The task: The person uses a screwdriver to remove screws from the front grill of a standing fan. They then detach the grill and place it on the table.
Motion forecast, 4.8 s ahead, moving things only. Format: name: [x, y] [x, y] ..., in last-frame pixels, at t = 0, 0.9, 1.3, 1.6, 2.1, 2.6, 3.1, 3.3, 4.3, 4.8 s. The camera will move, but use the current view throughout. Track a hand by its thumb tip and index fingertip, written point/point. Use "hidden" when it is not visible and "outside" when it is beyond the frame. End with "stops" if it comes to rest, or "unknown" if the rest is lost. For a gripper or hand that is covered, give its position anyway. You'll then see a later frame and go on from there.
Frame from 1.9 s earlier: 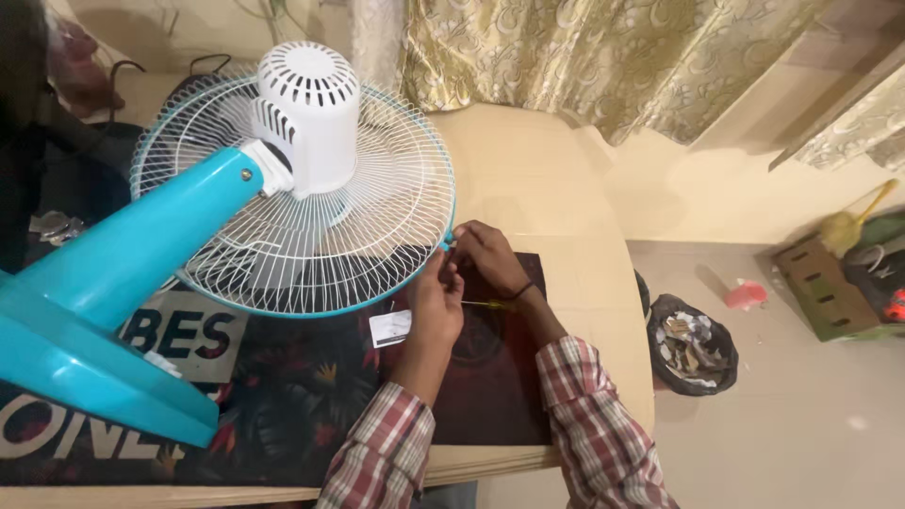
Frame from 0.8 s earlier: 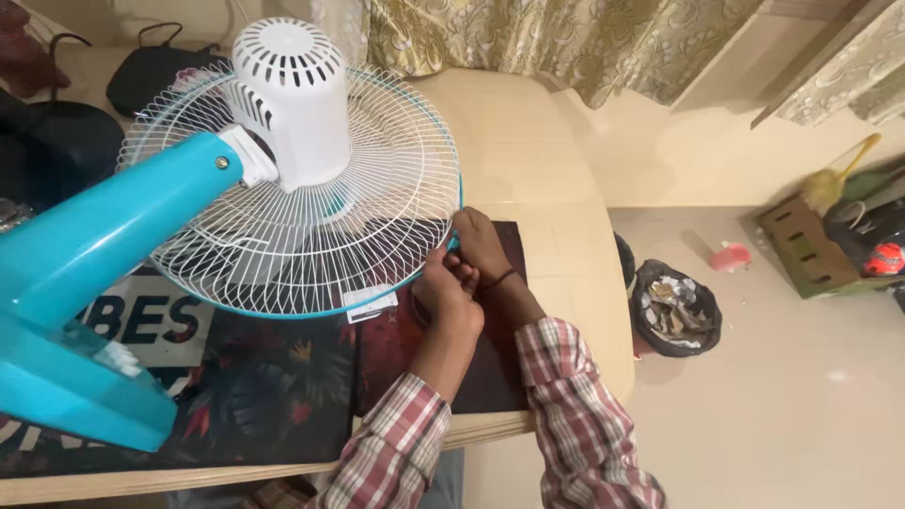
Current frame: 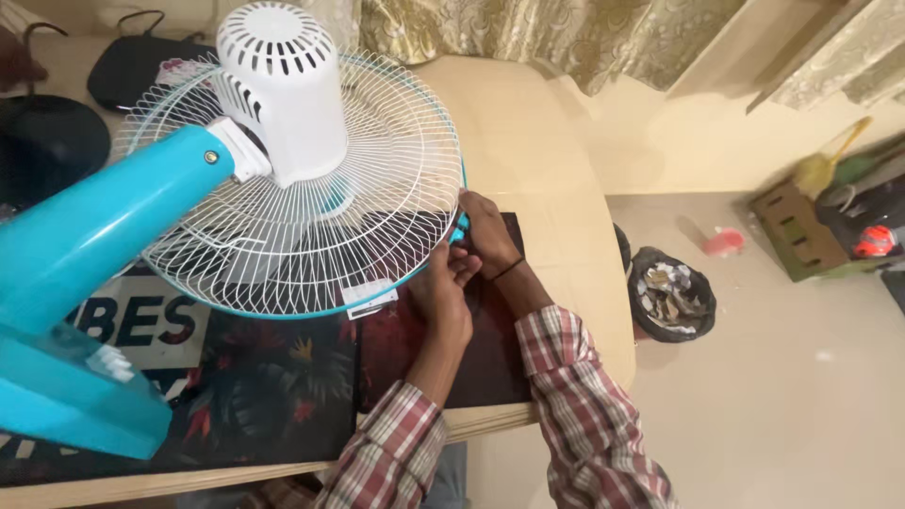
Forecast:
teal plastic fan guard ring: [294, 189] [300, 188] [300, 191] [296, 193] [291, 185] [251, 162] [255, 142] [207, 92] [313, 189] [306, 223]
yellow-handled screwdriver: [477, 276] [477, 276] [477, 276] [498, 272] [506, 198] [462, 159] [413, 117] [400, 103] [492, 368] [523, 302]
left hand: [443, 245]/[448, 245] [445, 234]/[451, 246] [445, 236]/[451, 238] [445, 230]/[457, 238] [438, 240]/[457, 231] [442, 244]/[406, 204] [259, 332]/[241, 308] [193, 319]/[181, 300] [239, 408]/[243, 378] outside/[190, 492]
right hand: [465, 195]/[456, 215] [466, 190]/[462, 213] [492, 207]/[491, 212] [494, 276]/[492, 263] [497, 199]/[485, 211] [445, 147]/[434, 174] [428, 126]/[420, 132] [423, 112]/[414, 112] [536, 310]/[530, 296] [546, 256]/[537, 270]

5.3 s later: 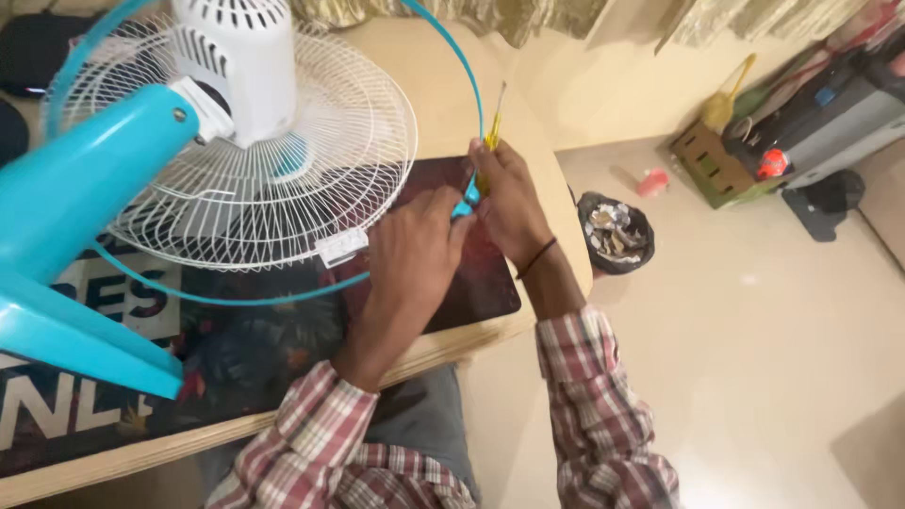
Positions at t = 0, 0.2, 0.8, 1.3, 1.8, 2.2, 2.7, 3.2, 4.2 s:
teal plastic fan guard ring: [263, 134] [258, 137] [236, 162] [231, 164] [231, 165] [236, 171] [236, 170] [233, 177] [238, 181]
yellow-handled screwdriver: [492, 137] [521, 141] [470, 195] [448, 197] [444, 195] [444, 193] [450, 193] [452, 189] [465, 183]
left hand: [472, 218]/[456, 205] [460, 193]/[452, 184] [426, 118]/[455, 134] [425, 118]/[455, 139] [427, 120]/[461, 146] [429, 125]/[447, 163] [431, 132]/[453, 161] [432, 145]/[454, 158] [431, 150]/[449, 164]
right hand: [480, 138]/[469, 154] [515, 148]/[491, 158] [477, 214]/[456, 203] [461, 207]/[436, 201] [458, 199]/[431, 195] [457, 191]/[433, 195] [442, 194]/[446, 192] [455, 202]/[455, 193] [444, 163]/[434, 167]

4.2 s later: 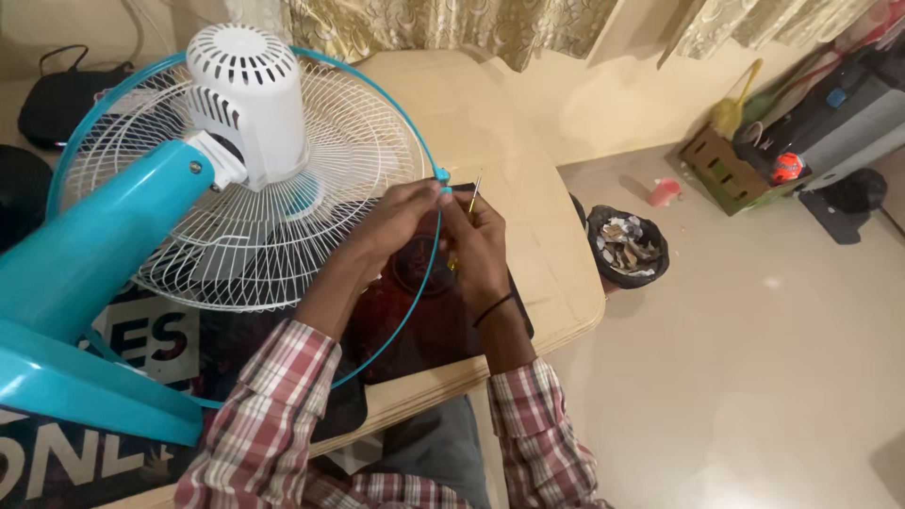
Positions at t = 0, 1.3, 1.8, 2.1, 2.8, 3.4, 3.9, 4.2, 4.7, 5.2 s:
teal plastic fan guard ring: [247, 223] [252, 211] [259, 221] [261, 226] [264, 225] [264, 232] stops
yellow-handled screwdriver: [468, 215] [492, 208] [503, 216] [513, 225] [516, 213] [501, 216] stops
left hand: [434, 183]/[452, 196] [477, 176]/[453, 181] [473, 180]/[468, 168] [474, 181]/[469, 164] [472, 166]/[477, 158] [450, 167]/[455, 154] [459, 185]/[465, 169] [456, 185]/[464, 168] [463, 175]/[457, 171] [463, 171]/[474, 162]
right hand: [446, 196]/[437, 201] [464, 197]/[471, 194] [482, 206]/[478, 194] [489, 205]/[483, 205] [487, 196]/[483, 194] [481, 194]/[472, 196] [469, 197]/[465, 181] [472, 196]/[469, 190] stops

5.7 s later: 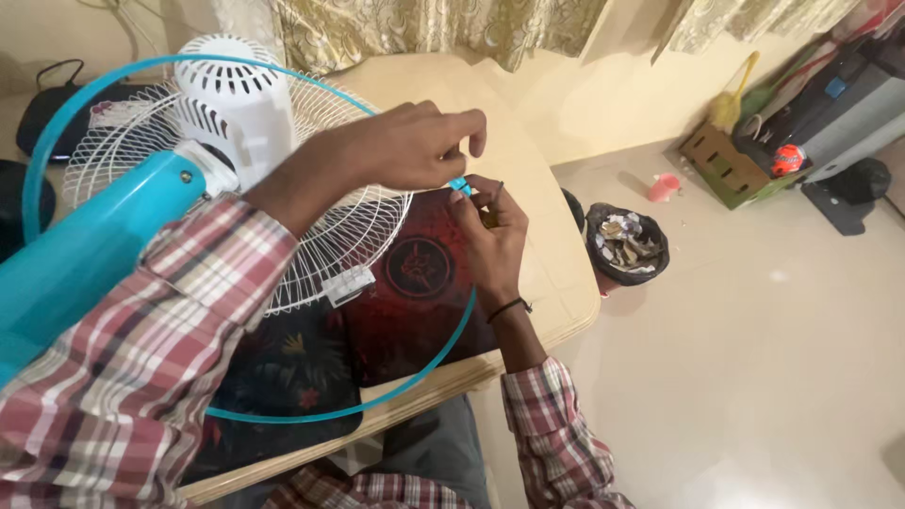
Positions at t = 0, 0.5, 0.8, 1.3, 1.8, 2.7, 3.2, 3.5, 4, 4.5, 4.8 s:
teal plastic fan guard ring: [253, 238] [255, 235] [250, 234] [245, 223] [239, 222] [235, 221] [236, 228] [234, 239] [235, 231] [246, 225] [255, 229]
yellow-handled screwdriver: [491, 213] [487, 214] [486, 216] [483, 217] [480, 212] [478, 215] [477, 215] [475, 220] [469, 222] [487, 218] [491, 215]
left hand: [458, 160]/[468, 144] [460, 160]/[471, 140] [457, 165]/[463, 152] [458, 157]/[460, 148] [450, 164]/[447, 160] [463, 143]/[461, 133] [451, 145]/[457, 138] [430, 175]/[432, 175] [461, 153]/[434, 163] [424, 175]/[429, 133] [426, 187]/[426, 188]
right hand: [456, 195]/[459, 183] [455, 195]/[457, 183] [454, 196]/[457, 183] [451, 193]/[454, 183] [450, 193]/[452, 183] [448, 194]/[450, 183] [448, 198]/[451, 187] [447, 203]/[450, 191] [441, 205]/[444, 192] [469, 197]/[460, 199] [470, 200]/[463, 204]

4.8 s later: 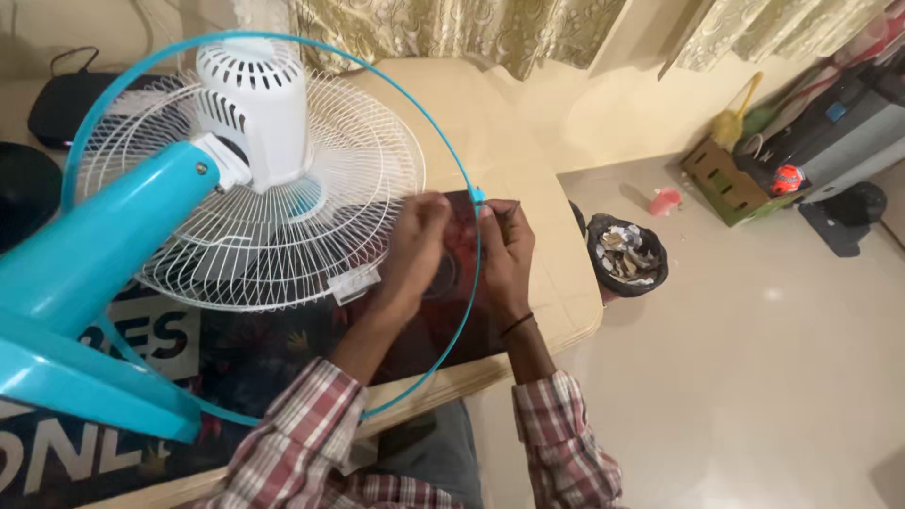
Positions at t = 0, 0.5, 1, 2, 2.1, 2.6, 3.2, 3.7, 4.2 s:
teal plastic fan guard ring: [273, 228] [256, 223] [240, 217] [210, 212] [211, 213] [225, 213] [223, 211] stops
yellow-handled screwdriver: [505, 226] [500, 223] [472, 220] [430, 197] [429, 200] [435, 206] [430, 207] [438, 202] [429, 215]
left hand: [443, 195]/[442, 195] [453, 159]/[461, 172] [419, 184]/[427, 198] [391, 190]/[402, 201] [394, 193]/[403, 206] [400, 202]/[411, 210] [395, 208]/[407, 211] [391, 208]/[395, 211] [400, 236]/[397, 208]
right hand: [485, 210]/[479, 213] [471, 207]/[471, 212] [442, 212]/[440, 207] [411, 202]/[410, 201] [414, 204]/[413, 199] [415, 202]/[412, 207] [409, 217]/[412, 219] [417, 200]/[412, 209] [406, 211]/[404, 226]

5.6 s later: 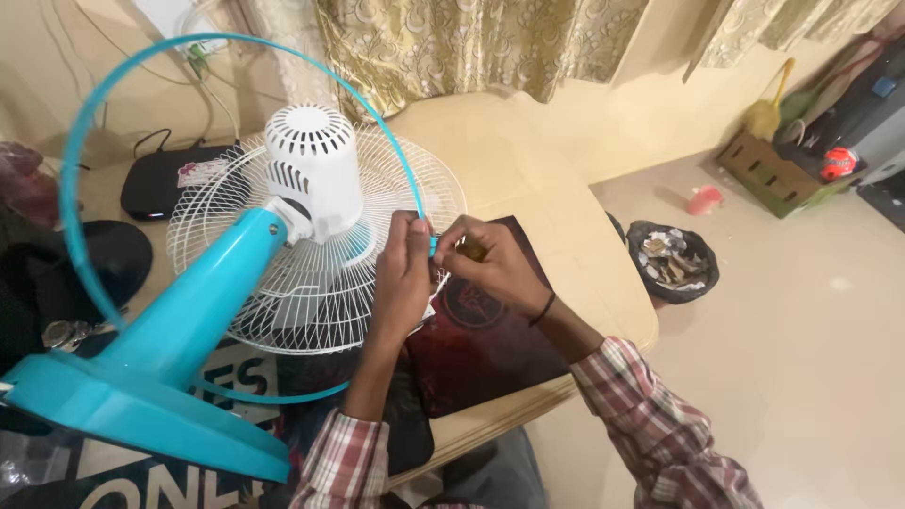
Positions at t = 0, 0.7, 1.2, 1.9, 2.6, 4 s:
teal plastic fan guard ring: [250, 218] [268, 219] [265, 210] [269, 216] [273, 227] [270, 231]
yellow-handled screwdriver: [472, 249] [473, 234] [479, 233] [498, 236] [480, 247] [480, 243]
left hand: [420, 221]/[430, 232] [428, 231]/[436, 245] [434, 239]/[434, 252] stops
right hand: [444, 255]/[442, 253] [440, 237]/[451, 237] [462, 242]/[454, 228] [471, 235]/[469, 222] [452, 248]/[451, 245] [460, 243]/[457, 235]

